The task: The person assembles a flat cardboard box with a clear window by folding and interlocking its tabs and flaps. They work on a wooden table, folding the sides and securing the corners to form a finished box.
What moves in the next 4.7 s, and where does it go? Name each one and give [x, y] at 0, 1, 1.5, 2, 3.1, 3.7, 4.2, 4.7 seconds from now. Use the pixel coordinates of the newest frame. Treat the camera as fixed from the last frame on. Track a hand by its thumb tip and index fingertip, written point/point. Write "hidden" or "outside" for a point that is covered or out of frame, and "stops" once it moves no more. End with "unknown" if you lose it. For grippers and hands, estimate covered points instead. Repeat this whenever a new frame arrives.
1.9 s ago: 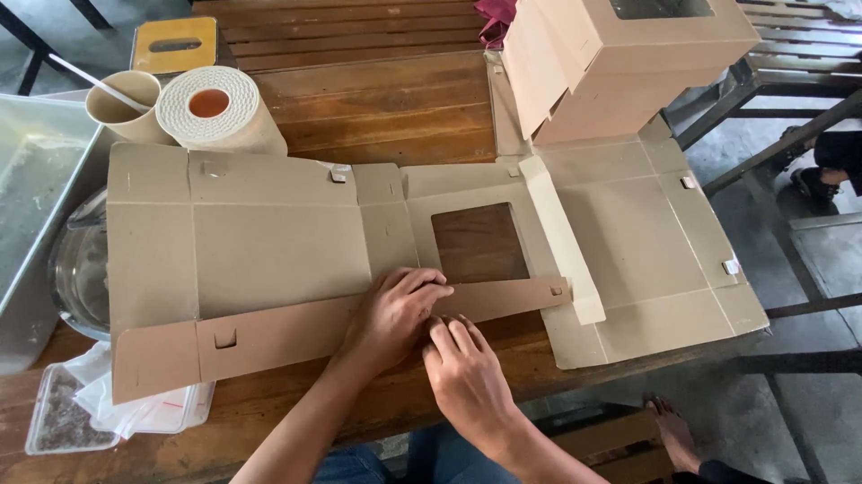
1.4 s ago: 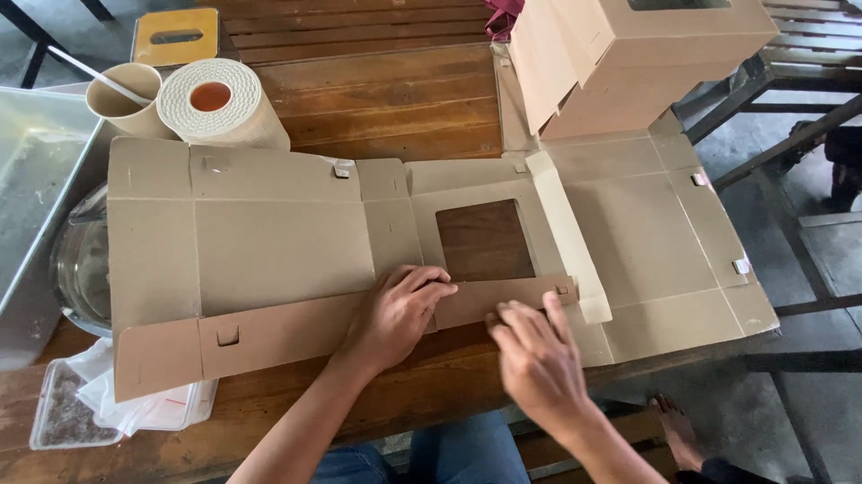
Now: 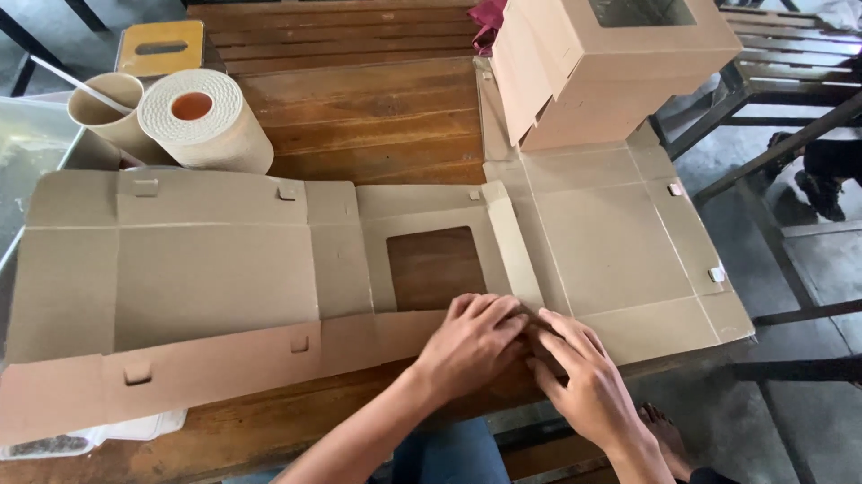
flat cardboard box blank with clear window: [302, 280] [253, 286] [251, 286] [252, 287] [251, 285] [255, 275] [260, 255] [262, 255]
left hand: [524, 342]/[524, 319] [494, 347]/[480, 342] [489, 339]/[486, 332] [482, 340]/[488, 335] [475, 337]/[482, 338] [484, 327]/[486, 322] [485, 295]/[490, 291] [481, 288]/[483, 291]
right hand: [534, 361]/[533, 324] [509, 348]/[504, 333] [499, 341]/[497, 325] [500, 375]/[491, 358] [508, 369]/[513, 356] [486, 362]/[488, 348] [495, 324]/[494, 311] [486, 332]/[482, 319]

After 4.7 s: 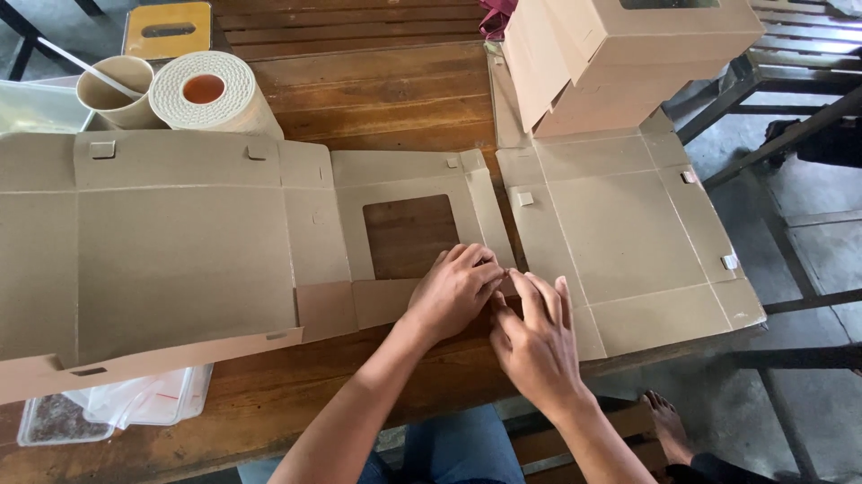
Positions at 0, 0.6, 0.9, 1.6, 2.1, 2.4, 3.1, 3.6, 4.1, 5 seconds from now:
right hand: [500, 321]/[497, 308] [520, 320]/[529, 305] [511, 319]/[519, 312] [517, 317]/[516, 304] [529, 314]/[531, 310] [512, 322]/[501, 299] [526, 314]/[523, 299] [535, 316]/[538, 310] [506, 329]/[502, 294] [509, 321]/[511, 298]

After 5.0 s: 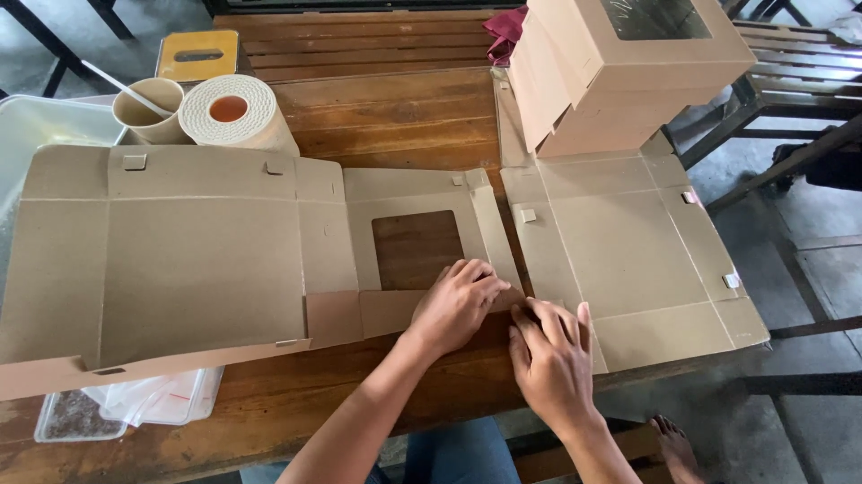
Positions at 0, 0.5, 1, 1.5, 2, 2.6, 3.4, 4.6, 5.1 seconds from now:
flat cardboard box blank with clear window: [290, 254] [288, 259] [289, 262] [281, 288] [272, 323] [298, 325] [367, 312] [535, 271] [533, 265]
left hand: [492, 291]/[505, 283] [494, 297]/[502, 292] [446, 223]/[438, 214] [355, 187]/[327, 179] [338, 190]/[306, 208] [274, 200]/[240, 237] [237, 191]/[228, 238] [348, 401]/[337, 326] [342, 378]/[343, 358]
right hand: [512, 333]/[514, 311] [526, 325]/[526, 305] [528, 327]/[528, 304] [530, 329]/[533, 303] [542, 343]/[547, 315] unknown

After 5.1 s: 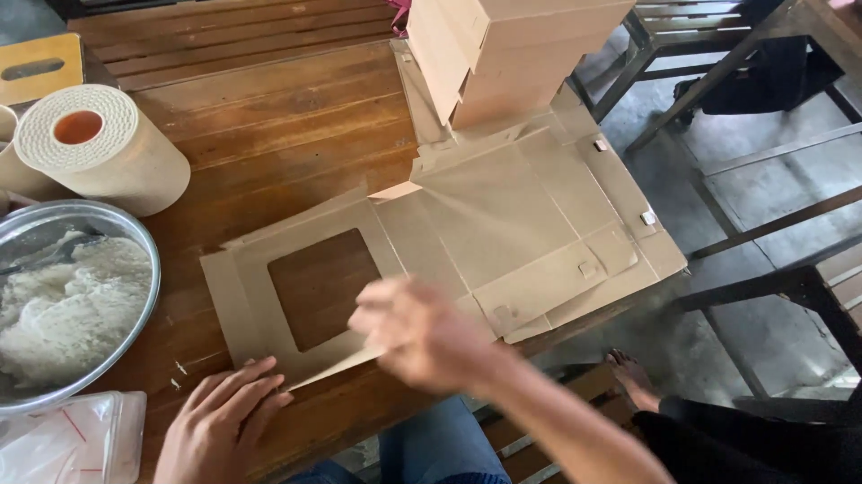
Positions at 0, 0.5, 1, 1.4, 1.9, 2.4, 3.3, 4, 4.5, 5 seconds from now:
left hand: [281, 400]/[279, 378] [273, 410]/[279, 387] [256, 394]/[264, 370] [246, 392]/[265, 374] [238, 392]/[262, 373] [230, 395]/[262, 372] stops
right hand: [381, 335]/[363, 307] [367, 364]/[361, 377] [344, 434]/[339, 392] [292, 440]/[287, 409] [279, 452]/[285, 411] [258, 465]/[254, 417] [257, 445]/[281, 414] [257, 449]/[252, 419] [258, 447]/[247, 416] [260, 440]/[284, 413]

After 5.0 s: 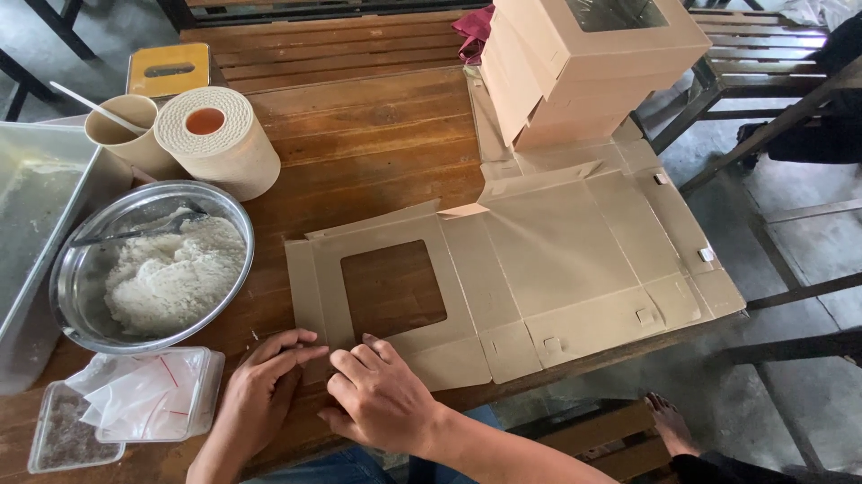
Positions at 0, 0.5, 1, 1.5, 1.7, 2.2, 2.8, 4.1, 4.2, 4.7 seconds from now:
flat cardboard box blank with clear window: [516, 262] [515, 262] [515, 262] [516, 262] [514, 263] [516, 263] [514, 264] [507, 245] stops
left hand: [291, 369]/[326, 351] [293, 369]/[323, 351] [292, 368]/[324, 350] [295, 366]/[325, 349] [296, 366]/[326, 349] [297, 366]/[329, 349] [311, 377]/[334, 355] [341, 337]/[351, 328] [340, 337]/[352, 329] [333, 340]/[350, 323]
right hand: [321, 410]/[343, 390] [322, 416]/[311, 389] [323, 414]/[312, 388] [325, 414]/[310, 387] [330, 413]/[332, 390] [337, 413]/[347, 388] [454, 387]/[440, 359] [428, 338]/[422, 321] [418, 349]/[410, 326] [350, 387]/[359, 387]

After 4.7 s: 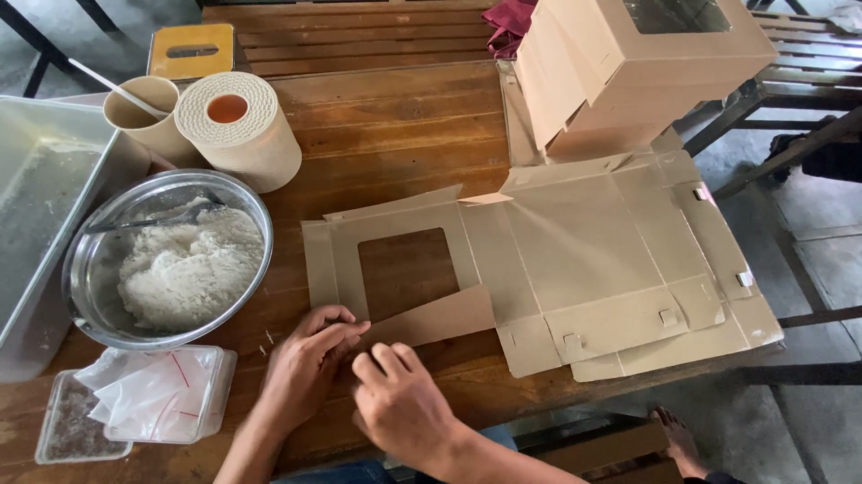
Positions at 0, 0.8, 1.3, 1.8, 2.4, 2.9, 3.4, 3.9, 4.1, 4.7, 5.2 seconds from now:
left hand: [348, 344]/[366, 327] [350, 342]/[366, 330] [348, 344]/[367, 329] [435, 362]/[457, 330] [487, 373]/[491, 319] [449, 378]/[457, 328] [368, 397]/[369, 351] [345, 398]/[349, 355] [344, 385]/[349, 359] [341, 377]/[346, 361] [347, 372]/[345, 362]
right hand: [364, 395]/[374, 396] [419, 371]/[415, 349] [495, 353]/[487, 333] [509, 335]/[496, 331] [517, 334]/[486, 311] [516, 336]/[490, 313] [516, 335]/[489, 314] [504, 339]/[488, 317] [465, 358]/[463, 326] [350, 397]/[369, 383] [459, 358]/[458, 340]

